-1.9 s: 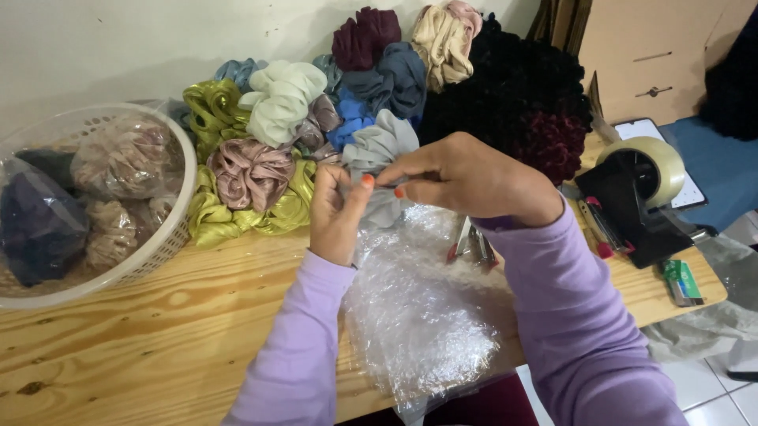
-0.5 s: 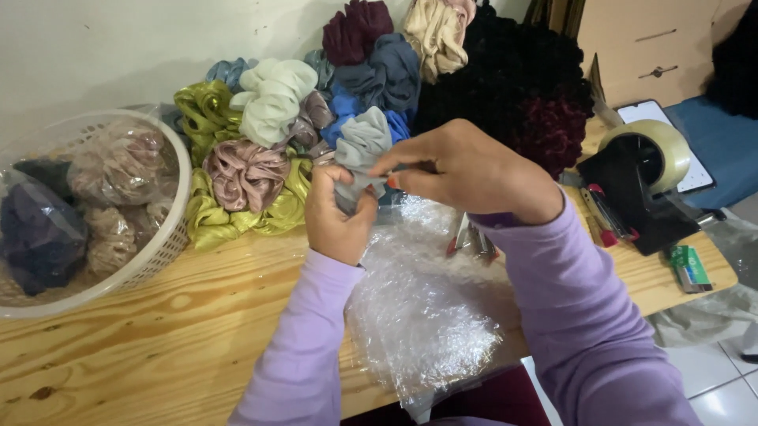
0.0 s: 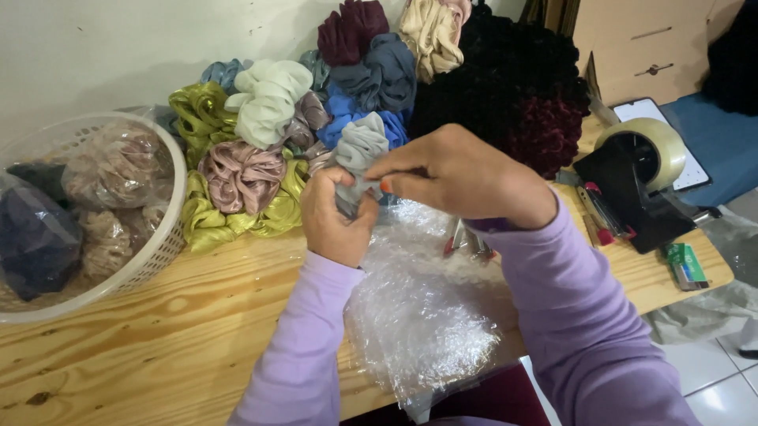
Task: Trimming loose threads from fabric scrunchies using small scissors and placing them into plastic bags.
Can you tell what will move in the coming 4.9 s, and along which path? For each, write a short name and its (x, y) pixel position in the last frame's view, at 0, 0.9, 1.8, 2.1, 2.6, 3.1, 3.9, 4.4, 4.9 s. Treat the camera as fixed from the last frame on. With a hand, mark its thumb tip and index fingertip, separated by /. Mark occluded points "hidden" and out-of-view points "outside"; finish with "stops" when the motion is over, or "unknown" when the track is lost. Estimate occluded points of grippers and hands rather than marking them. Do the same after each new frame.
small metal thread snips: (393, 176) (396, 158) (393, 166) (392, 163) (394, 164) (393, 161) (381, 172) (390, 167) (385, 175)
left hand: (367, 190)/(350, 185) (355, 185)/(338, 180) (363, 190)/(350, 181) (374, 188)/(352, 184) (368, 185)/(336, 170) (363, 183)/(338, 158) (363, 182)/(340, 175) (367, 178)/(338, 175) (359, 178)/(337, 182)
right hand: (387, 178)/(360, 173) (390, 166)/(361, 157) (385, 167)/(360, 162) (384, 165)/(356, 157) (382, 166)/(362, 167) (379, 163)/(359, 159) (377, 178)/(351, 168) (398, 174)/(369, 169) (389, 182)/(352, 175)

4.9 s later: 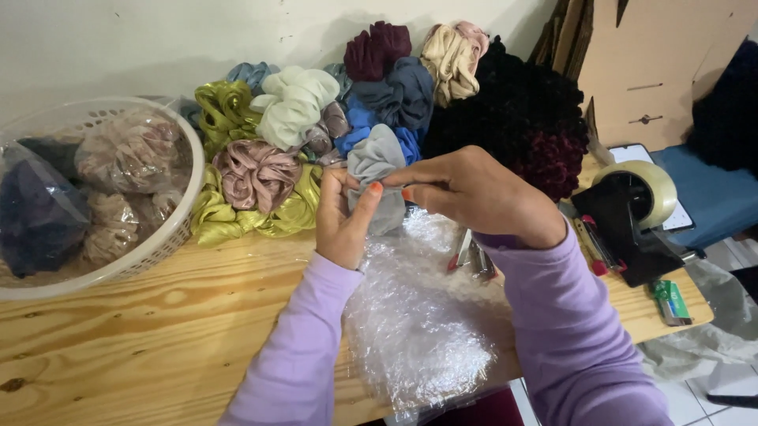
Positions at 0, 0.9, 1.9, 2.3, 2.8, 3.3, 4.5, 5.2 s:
small metal thread snips: (411, 186) (416, 184) (417, 184) (418, 181) (410, 199) (413, 185) (421, 178) (424, 173)
left hand: (379, 188)/(356, 190) (379, 198)/(358, 183) (373, 207)/(370, 201) (368, 204)/(365, 198) (373, 184)/(361, 194) (382, 194)/(367, 199) (372, 200)/(353, 190) (369, 198)/(351, 165)
right hand: (415, 193)/(378, 183) (414, 196)/(387, 180) (414, 192)/(391, 189) (417, 190)/(392, 182) (408, 202)/(379, 196) (412, 188)/(387, 187) (412, 177)/(389, 178) (425, 176)/(395, 176)

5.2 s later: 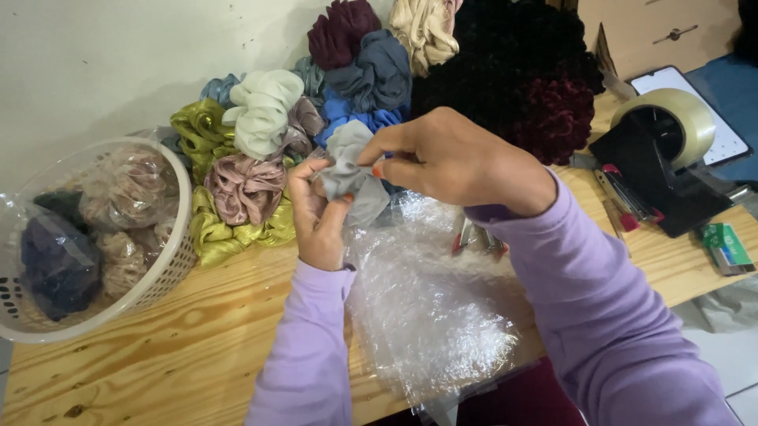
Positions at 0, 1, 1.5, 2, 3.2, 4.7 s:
small metal thread snips: (386, 160) (380, 152) (379, 178) (381, 172) (384, 177) (386, 156)
left hand: (346, 194)/(320, 163) (354, 195)/(335, 171) (340, 182)/(330, 176) (342, 179)/(324, 174) (350, 189)/(338, 181) (350, 186)/(334, 188)
right hand: (385, 164)/(358, 169) (381, 157)/(352, 159) (373, 183)/(351, 189) (376, 173)/(356, 184) (383, 183)/(358, 182) (384, 164)/(360, 165)

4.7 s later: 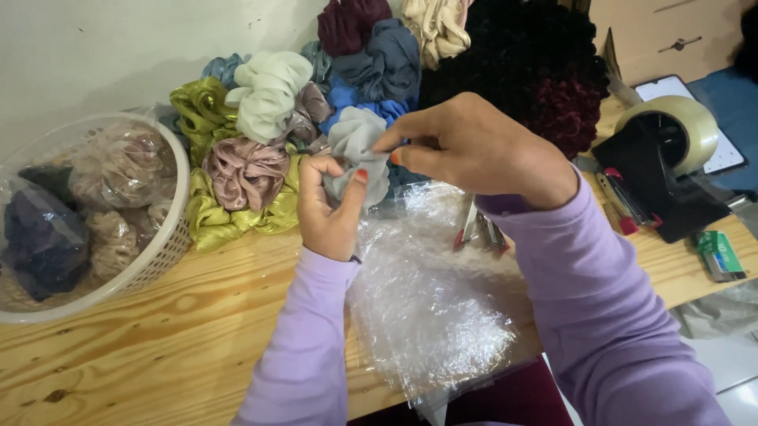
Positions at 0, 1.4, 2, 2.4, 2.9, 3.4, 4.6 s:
left hand: (358, 176)/(342, 176) (361, 187)/(364, 176) (362, 187)/(367, 176) (363, 189)/(369, 179) (367, 188)/(366, 170) (362, 187)/(363, 171) (363, 186)/(357, 167)

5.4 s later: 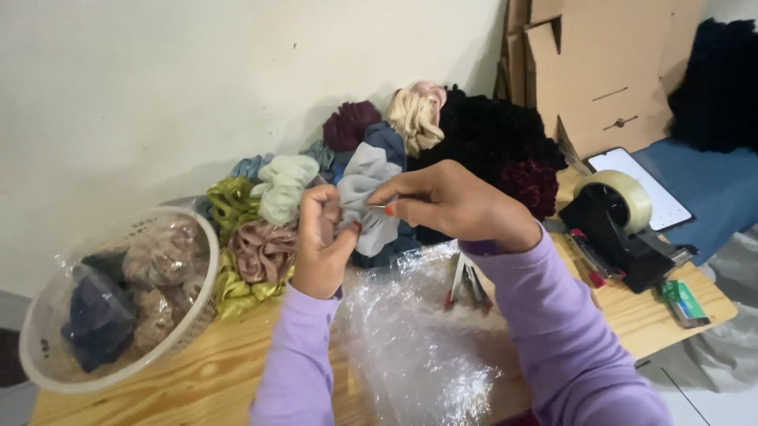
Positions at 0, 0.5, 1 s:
left hand: (356, 219)/(336, 194) (360, 220)/(338, 205) (372, 226)/(348, 209)

